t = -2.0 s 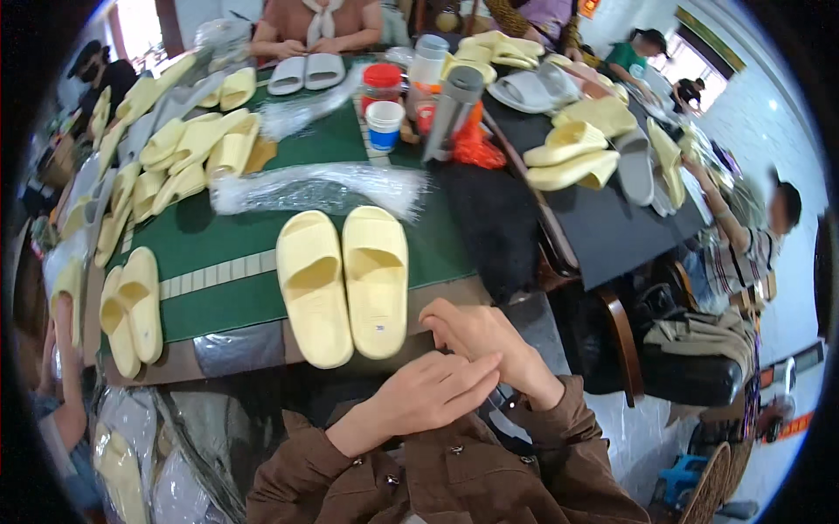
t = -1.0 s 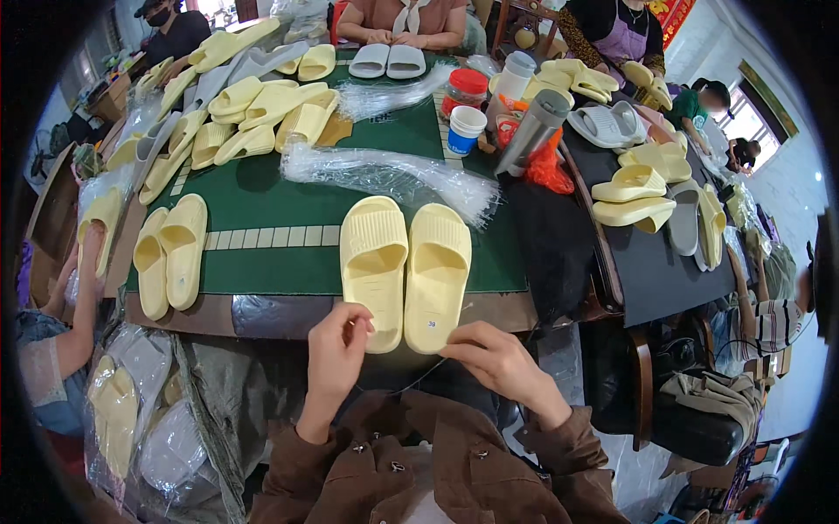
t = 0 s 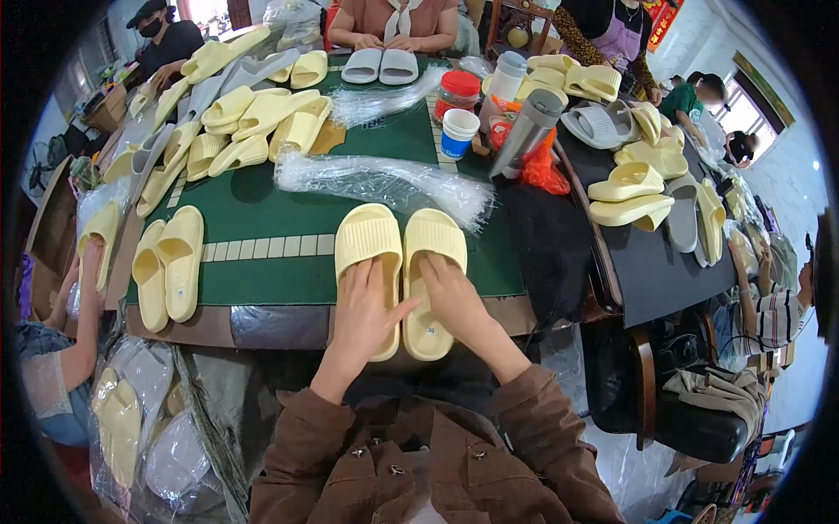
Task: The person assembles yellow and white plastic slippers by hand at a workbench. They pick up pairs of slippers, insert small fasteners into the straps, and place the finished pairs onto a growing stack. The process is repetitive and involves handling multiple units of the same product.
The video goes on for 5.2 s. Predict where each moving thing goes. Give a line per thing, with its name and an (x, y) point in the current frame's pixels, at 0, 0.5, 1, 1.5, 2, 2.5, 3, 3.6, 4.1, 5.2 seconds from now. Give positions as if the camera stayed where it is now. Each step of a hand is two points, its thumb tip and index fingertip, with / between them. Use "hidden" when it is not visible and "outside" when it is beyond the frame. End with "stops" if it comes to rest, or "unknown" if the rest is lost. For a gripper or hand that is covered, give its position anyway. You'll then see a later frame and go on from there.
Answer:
thin clear plastic fastener: hidden hidden hidden hidden (397, 213) (402, 216) (422, 194) (410, 197) stops
left hand: (410, 300)/(379, 258) (419, 299)/(390, 255) (414, 277)/(392, 256) (414, 274)/(397, 256) (415, 274)/(399, 257) (401, 243)/(395, 232) (419, 200)/(419, 187) (400, 201)/(401, 197) (397, 202)/(399, 200) (403, 205)/(403, 203)
right hand: (430, 287)/(423, 260) (424, 286)/(419, 262) (423, 282)/(417, 266) (428, 203)/(429, 196) (398, 199)/(399, 204) (410, 202)/(411, 204) (426, 192)/(421, 192) (422, 197)/(421, 190) (422, 196)/(422, 190) (417, 198)/(413, 196)

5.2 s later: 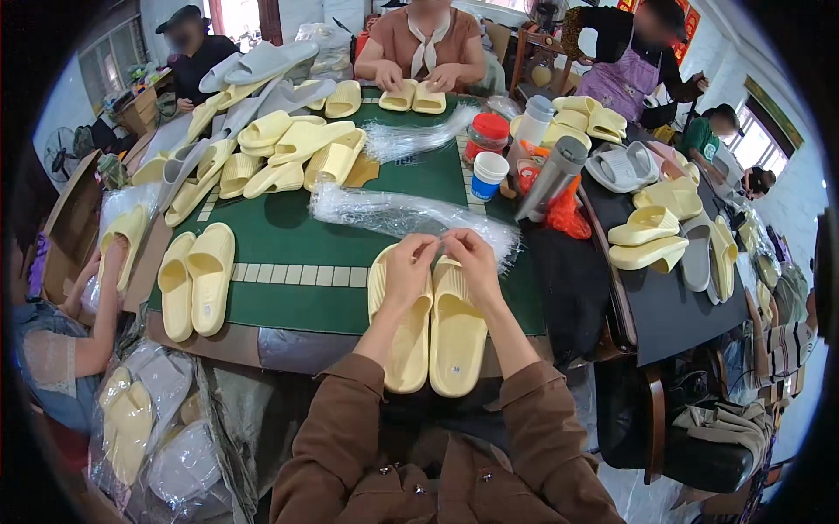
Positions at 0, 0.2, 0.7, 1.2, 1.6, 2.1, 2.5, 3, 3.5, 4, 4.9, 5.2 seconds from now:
pair of yellow slippers: (429, 321) (429, 321) (429, 321) (429, 321) (429, 321) (429, 321) (429, 321) (432, 318) (391, 316) (276, 287) (241, 290) (241, 290)
pair of yellow slippers: (646, 238) (646, 238) (646, 238) (646, 238) (648, 238) (642, 272) (641, 276) (640, 253) (640, 250) (646, 254) (614, 285) (493, 329)
left hand: (435, 244)/(435, 241) (434, 246)/(435, 244) (427, 245)/(429, 244) (423, 245)/(427, 237) (423, 245)/(427, 239) (423, 245)/(428, 239) (435, 281)/(445, 267) (460, 339)/(450, 304) (412, 329)/(399, 300) (273, 293)/(275, 270) (349, 328)/(356, 319) (352, 327)/(355, 312)
right hand: (449, 238)/(445, 236) (447, 239)/(445, 238) (438, 243)/(438, 239) (628, 285)/(639, 241) (634, 251)/(622, 232) (642, 293)/(632, 287) (648, 297)/(652, 279) (642, 244)/(649, 219) (639, 250)/(644, 236) (640, 253)/(645, 242) (627, 281)/(624, 276) (504, 333)/(504, 329)

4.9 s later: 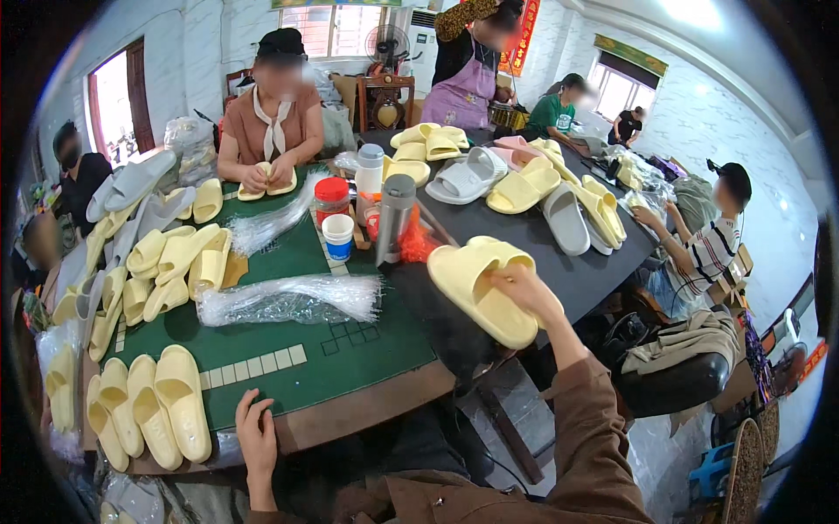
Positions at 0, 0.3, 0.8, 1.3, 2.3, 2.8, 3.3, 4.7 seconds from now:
pair of yellow slippers: (488, 288) (377, 373) (330, 384) (316, 391) (318, 394) (326, 395) stops
thin clear plastic fastener: hidden hidden hidden hidden hidden (385, 299) (390, 303) (517, 317)
left hand: (265, 414)/(268, 404) (267, 412)/(265, 398) (261, 410)/(254, 394) (315, 410)/(272, 369) (325, 414)/(281, 377) (298, 354)/(285, 330) (290, 308)/(279, 285) (290, 307)/(274, 287)
right hand: (496, 280)/(493, 276) (385, 374)/(386, 370) (360, 392)/(348, 374) (361, 394)/(357, 352) (388, 298)/(385, 292) (397, 299)/(396, 299) (417, 302)/(412, 304) (596, 289)/(587, 284)

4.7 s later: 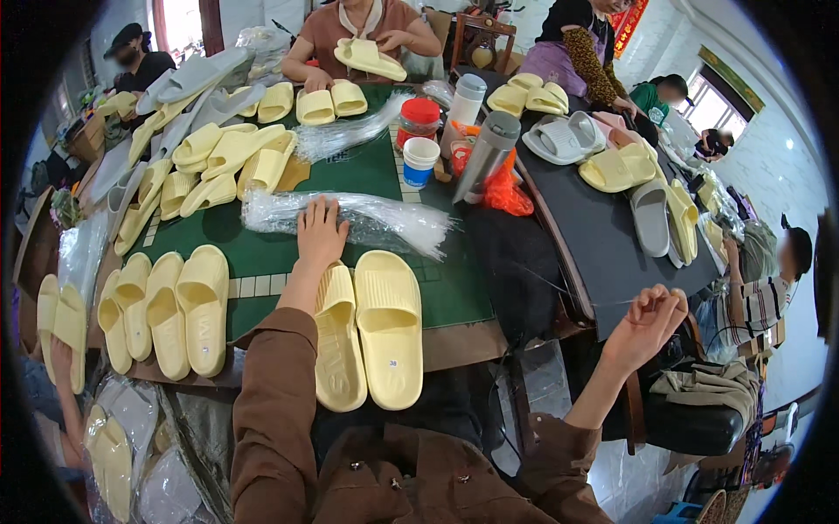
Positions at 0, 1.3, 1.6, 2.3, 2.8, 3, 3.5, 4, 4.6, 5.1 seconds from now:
thin clear plastic fastener: (596, 301) (379, 415) (405, 434) (378, 377) (361, 338) (367, 335) (353, 418) hidden hidden hidden
left hand: (346, 223)/(333, 199) (288, 322)/(296, 305) (333, 365)/(343, 353) (337, 344)/(345, 339) (361, 358)/(365, 348) (360, 357)/(365, 344) (321, 352)/(323, 338) (372, 346)/(338, 303) (375, 330)/(350, 300) (370, 319)/(354, 307)
right hand: (681, 302)/(673, 292) (470, 464)/(454, 460) (425, 352)/(415, 347) (379, 329)/(376, 321) (369, 337)/(370, 331) (372, 330)/(375, 326) (387, 326)/(383, 313) (374, 322)/(379, 319) (372, 311)/(371, 324) (371, 314)/(374, 322)

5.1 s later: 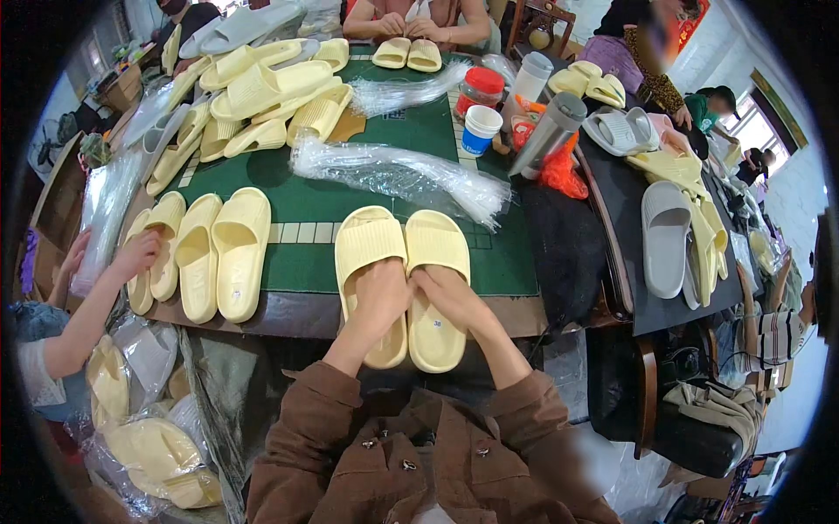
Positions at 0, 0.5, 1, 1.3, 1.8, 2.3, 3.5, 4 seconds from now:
thin clear plastic fastener: hidden hidden hidden (393, 199) (401, 208) (401, 195) (408, 206) (409, 205)
left hand: (412, 280)/(396, 266) (415, 274)/(396, 267) (417, 273)/(396, 267) (416, 273)/(396, 268) (418, 284)/(393, 274) (404, 210)/(406, 193) (404, 202)/(404, 203) (405, 206)/(406, 205)
right hand: (416, 274)/(416, 283) (428, 211)/(426, 202) (410, 211)/(413, 212) (401, 199)/(398, 198) (408, 200)/(403, 204) (408, 203)/(403, 198) (417, 206)/(416, 203) (415, 206)/(413, 201)

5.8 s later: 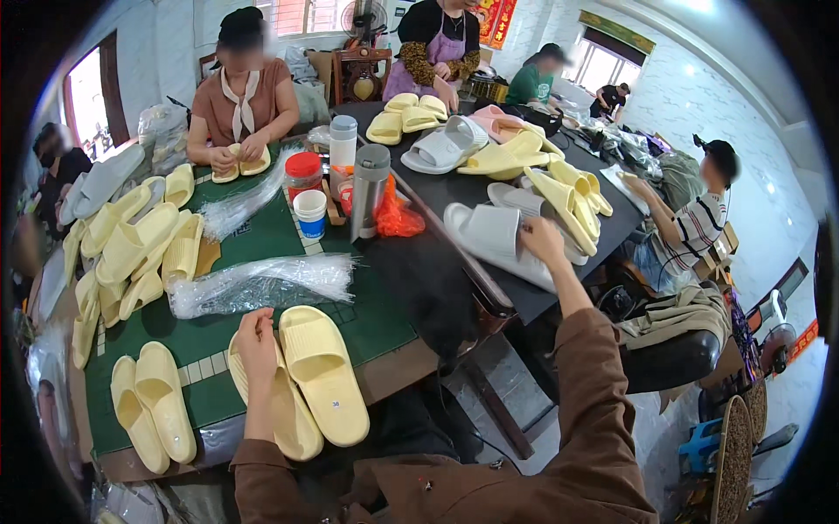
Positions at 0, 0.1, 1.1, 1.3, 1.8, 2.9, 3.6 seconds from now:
pair of yellow slippers: (299, 380) (299, 380) (299, 380) (298, 382) (263, 389) (164, 400) (164, 400)
pair of light grey slippers: (509, 241) (510, 243) (504, 267) (506, 266) (510, 260) (284, 368) (287, 374)
left hand: (264, 319)/(268, 311) (264, 320)/(268, 312) (261, 325)/(263, 314) (297, 375)/(288, 355) (279, 398)/(257, 372) (262, 409)/(243, 384) (299, 409)/(275, 377)
right hand: (524, 227)/(529, 226) (523, 238)/(527, 236) (515, 250)/(519, 242) (517, 249)/(518, 247) (518, 243)/(520, 241) (285, 371)/(295, 349) (337, 368)/(323, 354)

